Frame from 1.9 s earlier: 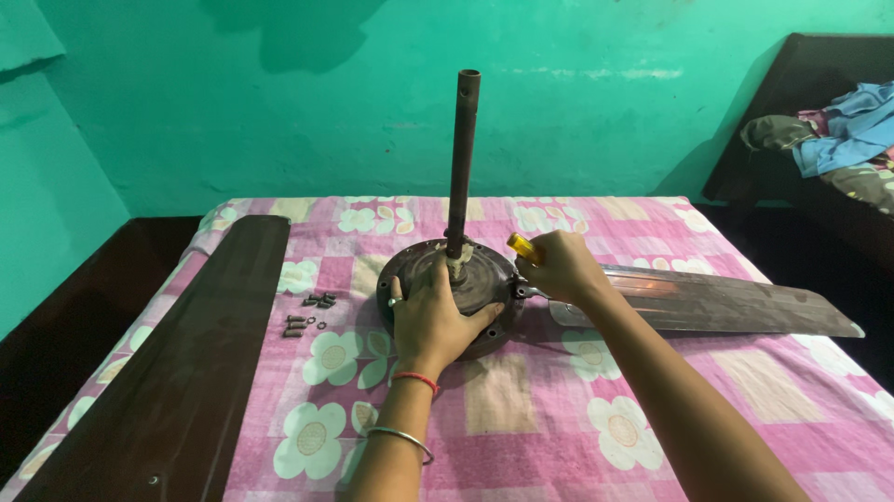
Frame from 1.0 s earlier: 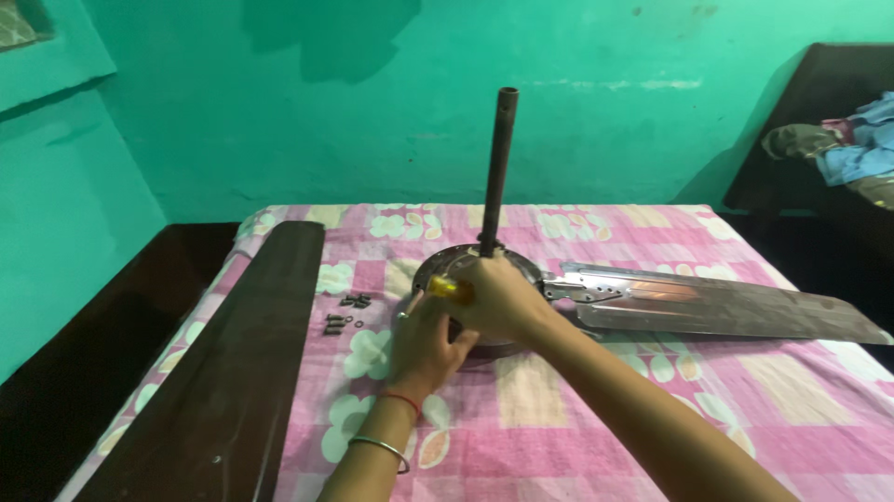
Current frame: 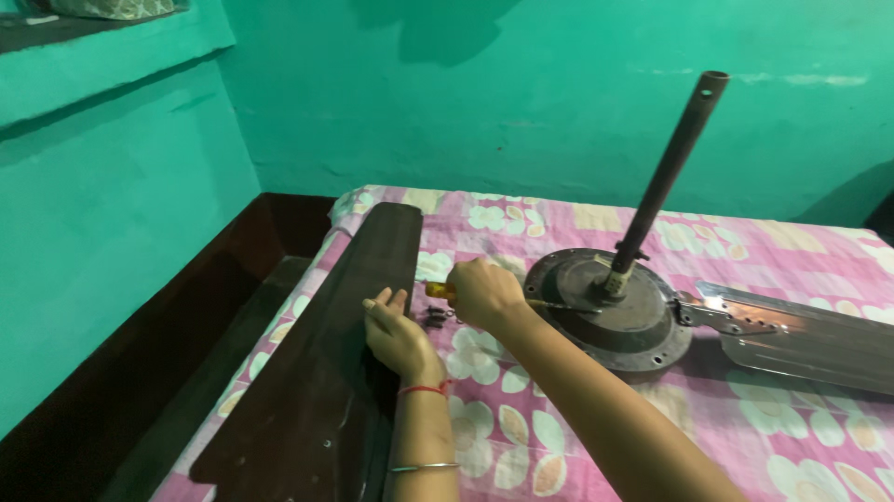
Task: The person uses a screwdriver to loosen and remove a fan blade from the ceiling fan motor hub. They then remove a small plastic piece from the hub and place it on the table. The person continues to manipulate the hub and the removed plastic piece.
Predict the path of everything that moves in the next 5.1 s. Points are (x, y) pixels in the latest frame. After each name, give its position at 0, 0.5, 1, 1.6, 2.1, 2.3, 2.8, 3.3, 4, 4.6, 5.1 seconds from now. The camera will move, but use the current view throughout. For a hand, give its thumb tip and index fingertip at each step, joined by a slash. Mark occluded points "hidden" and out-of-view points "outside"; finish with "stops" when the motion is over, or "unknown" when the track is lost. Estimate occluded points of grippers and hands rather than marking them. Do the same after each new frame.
yellow-handled screwdriver: (500, 300) (504, 275) (507, 278) (504, 268) (593, 332) (669, 399) (724, 447) (717, 442) stops
brown fan blade: (810, 346) (810, 346) (810, 346) (810, 346) (810, 346) (810, 346) (810, 346) outside outside (861, 299) (723, 181)
left hand: (368, 302)/(388, 290) (367, 310)/(391, 295) (376, 303)/(397, 293) (404, 290)/(422, 287) (474, 295)/(477, 299) (503, 306)/(501, 310) (584, 330)/(575, 321) (717, 331)/(705, 301) (826, 306)/(776, 311) (802, 259)/(729, 272) (681, 150)/(572, 208)
right hand: (454, 301)/(455, 292) (464, 273)/(464, 269) (472, 288)/(460, 280) (460, 268)/(448, 262) (526, 329)/(525, 330) (582, 421)/(589, 403) (693, 418)/(697, 399) outside (893, 371)/outside (847, 308)/(829, 293) (734, 173)/(724, 146)

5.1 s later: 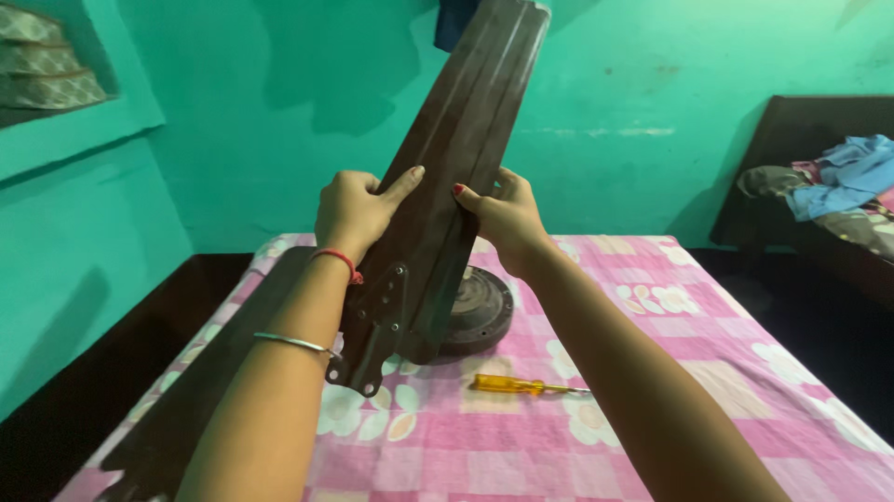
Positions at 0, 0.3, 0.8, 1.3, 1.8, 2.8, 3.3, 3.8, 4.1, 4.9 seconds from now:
yellow-handled screwdriver: (534, 388) (534, 388) (534, 388) (534, 388) (534, 388) (534, 388) (534, 388) (534, 388) (534, 388) (559, 292)
brown fan blade: (440, 188) (345, 177) (233, 249) (244, 340) (249, 364) (261, 342) stops
fan motor hub with downrod: (472, 307) (472, 307) (472, 307) (472, 307) (472, 307) (452, 307) (451, 306) (444, 307) (449, 309) (455, 299)
left hand: (423, 173)/(364, 216) (314, 170)/(263, 227) (199, 241)/(146, 296) (205, 327)/(183, 367) (198, 343)/(178, 364) (403, 312)/(393, 297) (400, 320)/(390, 310) (404, 329)/(383, 322) (401, 324)/(385, 314) (439, 303)/(411, 278)
right hand: (457, 184)/(462, 170) (356, 178)/(369, 163) (240, 241)/(251, 230) (258, 318)/(265, 320) (275, 348)/(283, 310) (487, 344)/(491, 307) (501, 305)/(509, 290) (500, 295)/(493, 300) (505, 338)/(507, 360) (583, 290)/(581, 289)

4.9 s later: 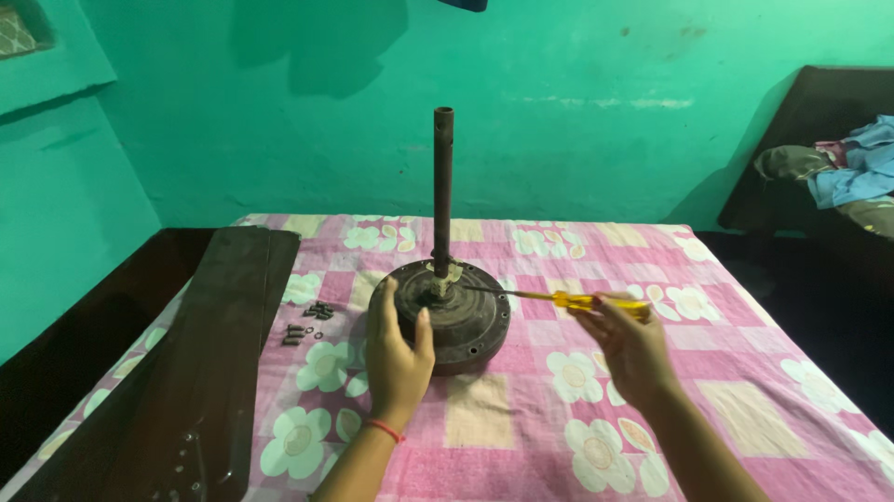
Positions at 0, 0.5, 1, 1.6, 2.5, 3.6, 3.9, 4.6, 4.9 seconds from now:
yellow-handled screwdriver: (563, 298) (516, 321) (512, 340) (511, 338) (504, 345) (504, 343) (504, 340) (494, 343) (494, 346)
left hand: (424, 314)/(391, 283) (444, 284)/(446, 270) (440, 283)/(441, 271) (437, 283)/(440, 270) (436, 284)/(438, 270) (437, 287)/(438, 271) (437, 291)/(435, 270) (436, 294)/(428, 258) (440, 286)/(433, 267)
right hand: (594, 302)/(591, 300) (543, 344)/(535, 325) (533, 363)/(543, 373) (529, 366)/(526, 349) (531, 364)/(518, 349) (532, 365)/(518, 349) (534, 363)/(511, 353) (515, 366)/(503, 352) (513, 371)/(503, 348)

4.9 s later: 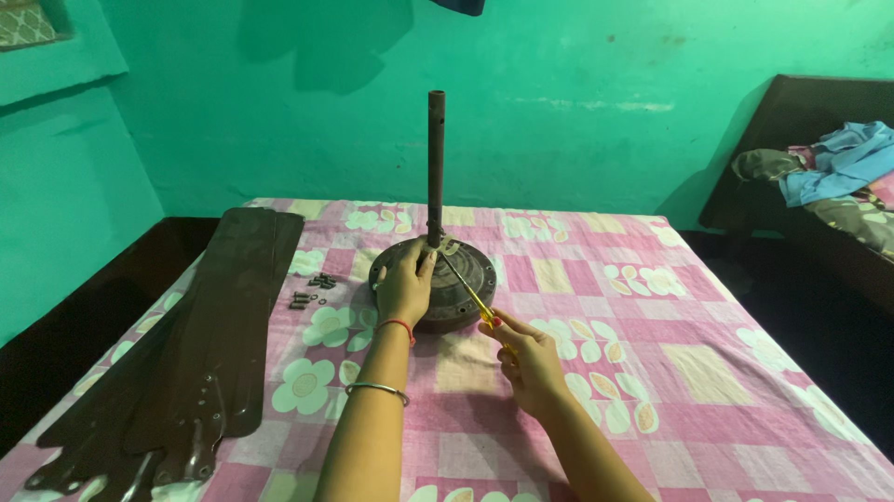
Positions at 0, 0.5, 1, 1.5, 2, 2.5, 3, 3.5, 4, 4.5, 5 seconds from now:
left hand: (433, 257)/(428, 241) (431, 255)/(429, 240) (443, 294)/(423, 257) (445, 369)/(437, 311) (443, 374)/(438, 315) (441, 372)/(437, 313) (421, 311)/(406, 242) (400, 281)/(368, 237) (431, 356)/(414, 297) (426, 361)/(418, 301) (423, 360)/(418, 305)
right hand: (498, 328)/(489, 311) (492, 333)/(490, 308) (498, 334)/(501, 317) (500, 335)/(505, 321) (496, 333)/(491, 319) (489, 336)/(493, 316) (493, 339)/(492, 323) (489, 341)/(496, 321) (492, 332)/(488, 318) (497, 328)/(485, 330) (493, 333)/(492, 321)

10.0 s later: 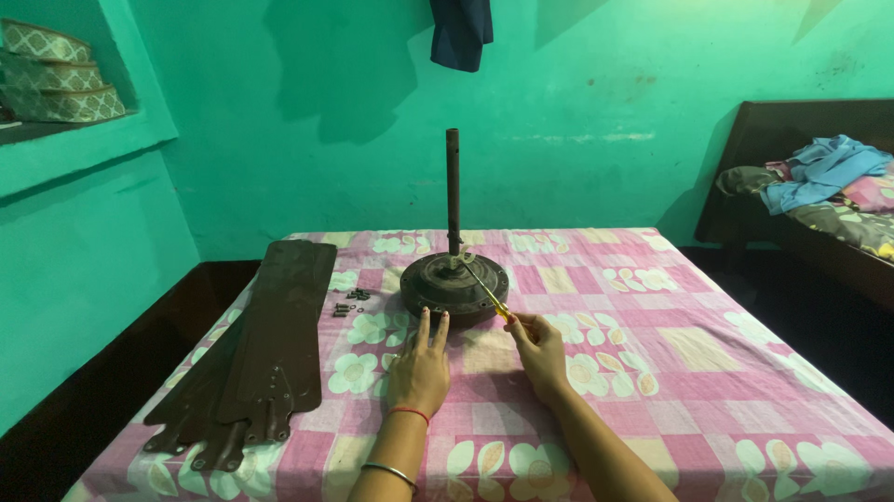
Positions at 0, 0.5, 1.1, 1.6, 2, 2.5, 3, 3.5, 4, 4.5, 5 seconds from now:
yellow-handled screwdriver: (499, 305) (499, 303) (500, 299) (501, 294) (502, 291) (498, 292) (500, 287) (501, 285) (478, 291) (509, 299) (502, 297)
right hand: (510, 321)/(509, 315) (504, 323)/(507, 309) (508, 313)/(510, 301) (513, 303)/(508, 300) (510, 307)/(515, 292) (506, 310)/(505, 286) (512, 304)/(510, 288) (510, 291)/(510, 287) (486, 307)/(481, 286) (524, 306)/(520, 299) (519, 299)/(513, 302)

